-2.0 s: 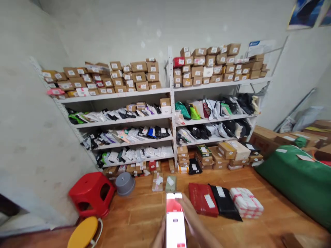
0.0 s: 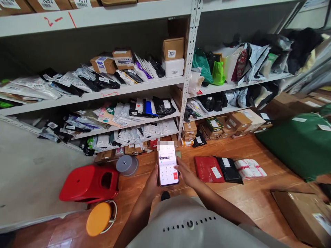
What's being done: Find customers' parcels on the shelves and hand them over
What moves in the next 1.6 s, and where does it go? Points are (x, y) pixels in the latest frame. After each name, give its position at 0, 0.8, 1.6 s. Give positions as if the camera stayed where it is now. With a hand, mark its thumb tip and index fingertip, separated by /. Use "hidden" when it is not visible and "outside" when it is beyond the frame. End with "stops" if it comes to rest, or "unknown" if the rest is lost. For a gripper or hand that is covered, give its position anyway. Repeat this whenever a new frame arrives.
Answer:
smartphone: (168, 164) (156, 157) (154, 156)
left hand: (158, 164)/(166, 159) (149, 161)/(154, 150) (146, 171)/(154, 151)
right hand: (175, 166)/(169, 159) (155, 162)/(157, 152) (158, 162)/(155, 151)

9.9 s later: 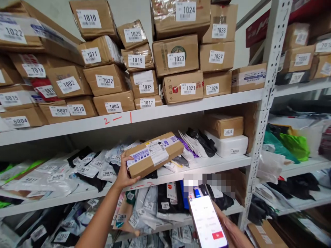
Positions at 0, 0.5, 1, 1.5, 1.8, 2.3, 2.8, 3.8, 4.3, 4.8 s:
smartphone: hidden (163, 188) (161, 185) (165, 190) (190, 189) (222, 203) (239, 211) outside outside outside
long cardboard box with blue-printed tape and shipping label: (154, 154) (151, 155) (153, 155) (154, 158) (153, 173) (166, 181) (174, 183) hidden hidden outside
left hand: (139, 175)/(131, 160) (138, 178)/(131, 162) (139, 180)/(132, 163) (139, 183)/(132, 165) (138, 197)/(132, 176) (148, 206)/(144, 183) (153, 206)/(150, 182) unknown

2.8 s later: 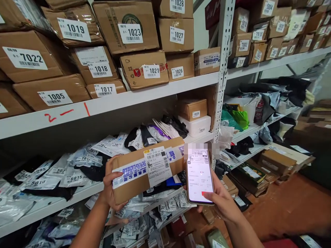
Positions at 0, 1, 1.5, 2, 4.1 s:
smartphone: (199, 176) (264, 151) (319, 152) outside hidden
long cardboard box with blue-printed tape and shipping label: (148, 169) hidden hidden (294, 22) (265, 17)
right hand: (202, 193)/(202, 163) (283, 167)/(261, 143) outside/(311, 141) outside/(322, 143) unknown

